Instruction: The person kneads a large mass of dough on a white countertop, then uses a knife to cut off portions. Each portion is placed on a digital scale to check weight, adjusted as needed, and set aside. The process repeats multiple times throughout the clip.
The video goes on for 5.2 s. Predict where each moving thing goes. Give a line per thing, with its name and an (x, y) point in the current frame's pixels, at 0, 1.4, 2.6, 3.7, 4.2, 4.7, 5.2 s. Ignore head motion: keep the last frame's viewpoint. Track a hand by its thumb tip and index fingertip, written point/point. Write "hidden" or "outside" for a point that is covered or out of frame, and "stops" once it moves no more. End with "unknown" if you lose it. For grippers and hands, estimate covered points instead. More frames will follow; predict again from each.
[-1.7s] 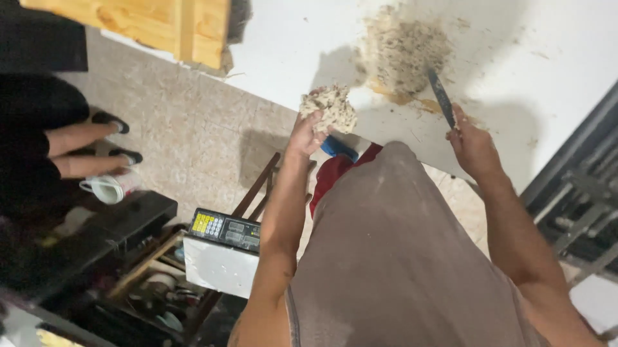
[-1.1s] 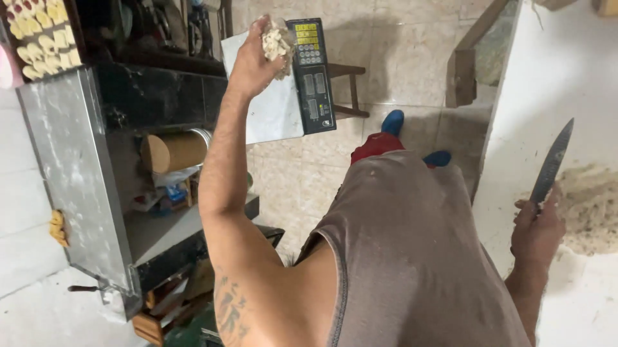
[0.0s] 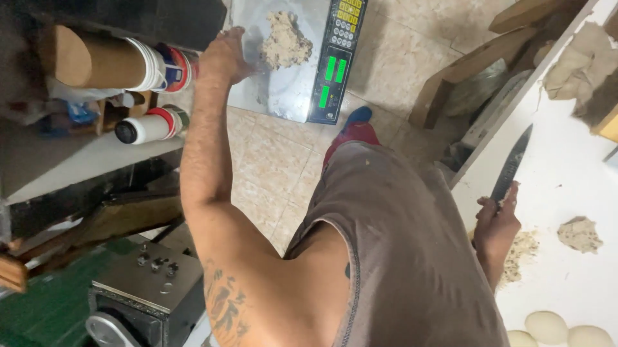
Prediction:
kitchen knife: (509, 172) (298, 53) (333, 32) (296, 55) (282, 76) (290, 73) (309, 43)
small dough scrap: hidden hidden (242, 61) (263, 68) (271, 76) (234, 80) (227, 55)
left hand: (262, 65)/(241, 28) (293, 73)/(277, 59) (247, 62)/(238, 53) (266, 91)/(256, 68) (271, 98)/(272, 78) (232, 94)/(222, 81) (232, 63)/(207, 38)
right hand: (494, 203)/(517, 184) (342, 86)/(314, 63) (351, 60)/(340, 23) (340, 94)/(318, 61) (330, 95)/(297, 79) (312, 87)/(322, 82) (345, 78)/(328, 45)

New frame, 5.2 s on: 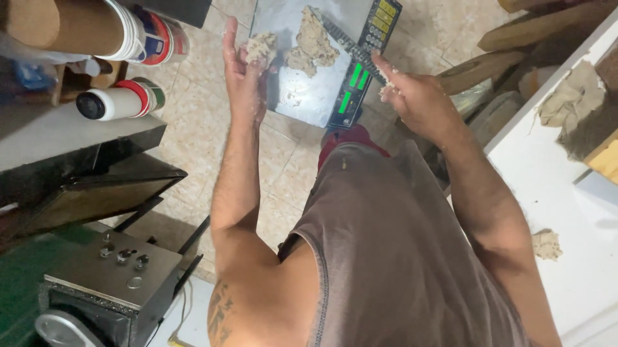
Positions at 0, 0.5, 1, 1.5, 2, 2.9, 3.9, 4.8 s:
kitchen knife: (355, 50) (358, 63) (451, 118) (484, 320) (481, 313) (498, 268) (508, 245) (490, 314)
speckled dough portion: (312, 43) (312, 43) (312, 43) (312, 43) (312, 43) (316, 47) (450, 115) (574, 279)
small dough scrap: (260, 48) (265, 45) (393, 103) (495, 247) hidden hidden hidden hidden
left hand: (265, 58)/(238, 25) (270, 55)/(257, 26) (382, 93)/(393, 87) (507, 246)/(499, 247) (479, 243)/(488, 226) (300, 82)/(324, 29) (437, 111)/(460, 97) (553, 271)/(562, 269)
right hand: (388, 91)/(375, 55) (392, 103)/(379, 69) (454, 164)/(462, 135) (463, 319)/(477, 325) (462, 316)/(476, 319) (490, 271)/(513, 268) (483, 262)/(496, 255) (471, 316)/(482, 319)

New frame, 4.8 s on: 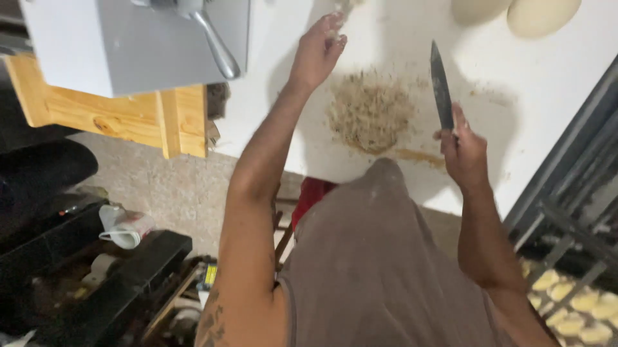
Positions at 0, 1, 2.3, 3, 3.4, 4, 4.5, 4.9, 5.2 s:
kitchen knife: (442, 94) (374, 131) (393, 122) (357, 139) (372, 136) (350, 138) (274, 180) (270, 192) (264, 187)
speckled dough portion: (344, 6) hidden hidden hidden hidden hidden hidden (325, 97) (325, 97)
speckled dough portion: hidden hidden (309, 150) (340, 133) (318, 141) (242, 226) (232, 331) (248, 320) (246, 323)
left hand: (344, 38)/(342, 16) (364, 134)/(358, 112) (298, 158)/(300, 140) (339, 135)/(331, 128) (310, 149)/(312, 142) (241, 234)/(233, 230) (233, 336)/(228, 331) (242, 326)/(227, 344) (243, 330)/(232, 340)
right hand: (444, 132)/(454, 104) (380, 166)/(381, 144) (401, 156)/(404, 133) (375, 168)/(368, 150) (392, 167)/(385, 151) (369, 161)/(365, 142) (302, 188)/(283, 177) (295, 200)/(276, 188) (291, 194)/(270, 183)

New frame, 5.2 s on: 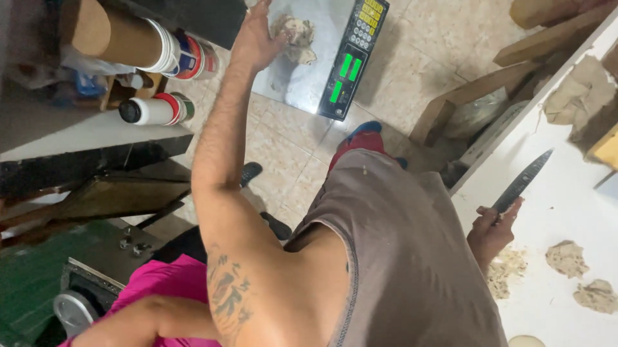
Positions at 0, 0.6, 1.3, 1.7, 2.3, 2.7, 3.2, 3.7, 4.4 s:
kitchen knife: (518, 187) (534, 183) (376, 86) (310, 69) (399, 78) (472, 98) (468, 200) (460, 310) (521, 284)
small dough scrap: hidden hidden hidden hidden (269, 79) (294, 58) (432, 136) hidden hidden
left hand: (287, 33)/(267, 0) (298, 61)/(282, 66) (312, 78)/(287, 71) (306, 81)/(296, 79) (267, 75)/(264, 67) (276, 50)/(282, 48) (426, 140)/(439, 131) (465, 268)/(493, 262) (332, 94)/(345, 46)
right hand: (495, 212)/(521, 199) (509, 208)/(538, 195) (408, 119)/(396, 93) (347, 77)/(322, 68) (420, 113)/(413, 82) (465, 135)/(483, 110) (450, 218)/(472, 207) (437, 314)/(453, 317) (501, 290)/(527, 292)

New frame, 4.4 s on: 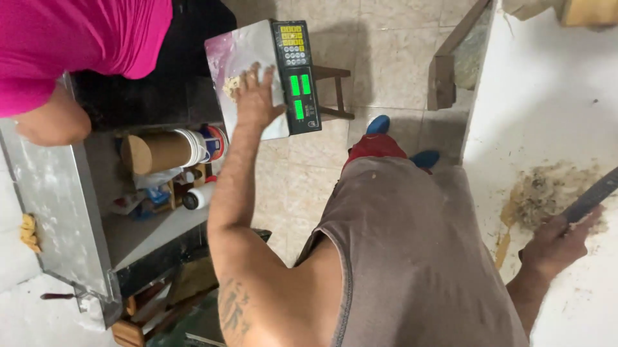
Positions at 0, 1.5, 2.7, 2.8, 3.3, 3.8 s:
kitchen knife: (589, 200) (522, 254) (543, 258) (536, 243) (537, 200) (513, 223)
speckled dough portion: (235, 88) (515, 143) hidden hidden hidden hidden
large speckled dough mass: (550, 195) (550, 195) (567, 207) (561, 193) (571, 205) (571, 205)
left hand: (287, 107)/(275, 66) (515, 144)/(514, 123) (525, 224)/(572, 199) (514, 222)/(557, 206) (506, 204)/(556, 183) (499, 202)/(550, 193)
right hand: (568, 217)/(603, 207) (491, 265)/(515, 264) (516, 272)/(539, 270) (509, 263)/(532, 258) (498, 224)/(525, 214) (484, 255)/(504, 239)

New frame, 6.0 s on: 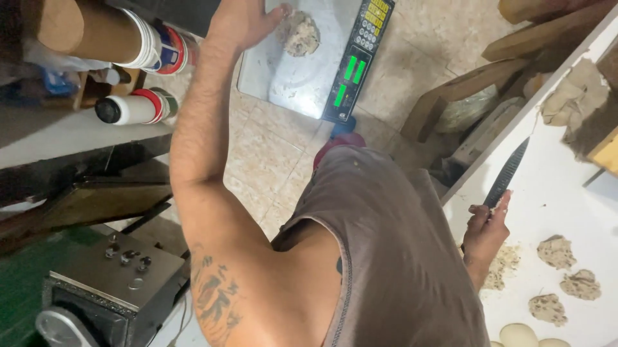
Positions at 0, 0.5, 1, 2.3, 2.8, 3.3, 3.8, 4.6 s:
kitchen knife: (504, 179) (442, 95) (314, 57) (321, 69) (321, 75) (398, 99) (448, 116) (483, 319)
small dough scrap: hidden hidden hidden (297, 62) (277, 62) (263, 49) (275, 63) hidden
left hand: (284, 15)/(264, 2) (293, 70)/(278, 58) (307, 63)/(290, 57) (308, 67)/(290, 60) (281, 70)/(273, 59) (248, 44)/(257, 36) (277, 43)/(273, 44) (492, 267)/(513, 247)
right hand: (486, 209)/(510, 192) (450, 137)/(457, 104) (363, 83)/(335, 60) (368, 106)/(339, 78) (364, 108)/(337, 83) (405, 133)/(411, 104) (441, 152)/(458, 124) (458, 322)/(477, 326)

